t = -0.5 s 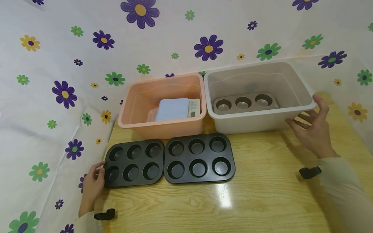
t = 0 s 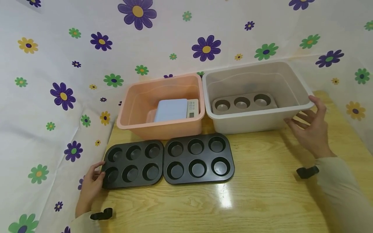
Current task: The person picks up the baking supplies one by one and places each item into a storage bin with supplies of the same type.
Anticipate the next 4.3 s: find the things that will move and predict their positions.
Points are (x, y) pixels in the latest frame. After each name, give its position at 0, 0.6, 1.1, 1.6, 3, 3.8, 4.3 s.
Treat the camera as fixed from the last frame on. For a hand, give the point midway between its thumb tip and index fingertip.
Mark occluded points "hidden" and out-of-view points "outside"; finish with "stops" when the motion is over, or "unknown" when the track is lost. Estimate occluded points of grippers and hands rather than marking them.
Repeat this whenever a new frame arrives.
black six-cup muffin pan: (132, 164) (130, 163) (123, 163) (125, 163) (137, 130) (169, 102) (180, 95)
left hand: (108, 165) (103, 165) (93, 168) (91, 170) (103, 142) (134, 112) (146, 105)

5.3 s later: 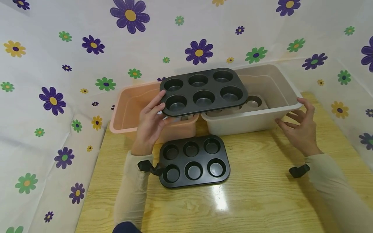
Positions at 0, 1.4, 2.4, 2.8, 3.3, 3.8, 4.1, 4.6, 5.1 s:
black six-cup muffin pan: (202, 91) (233, 88) (247, 88) (249, 90) (248, 92) (247, 97) (236, 109) stops
left hand: (166, 97) (202, 90) (219, 88) (221, 88) (225, 88) (231, 94) (227, 94) (215, 97) (205, 103)

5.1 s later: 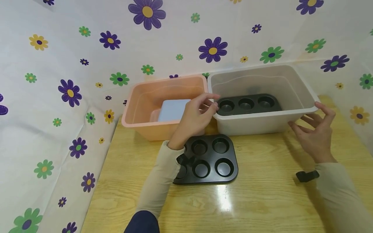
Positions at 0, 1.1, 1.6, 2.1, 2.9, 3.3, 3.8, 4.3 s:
left hand: (218, 102) (193, 120) (187, 133) (183, 143) (176, 150) (177, 154) (178, 159) (176, 158)

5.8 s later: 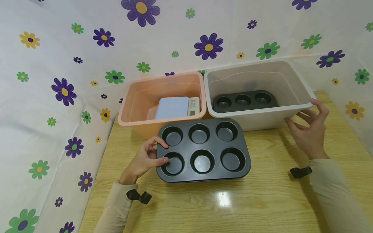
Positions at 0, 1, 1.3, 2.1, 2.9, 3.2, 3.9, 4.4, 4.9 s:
black six-cup muffin pan: (202, 148) (209, 145) (213, 135) (228, 112) (234, 98) (242, 94) (256, 85) (258, 86) (258, 90)
left hand: (170, 153) (171, 134) (174, 126) (189, 99) (198, 86) (206, 81) (222, 76) (227, 77) (233, 79)

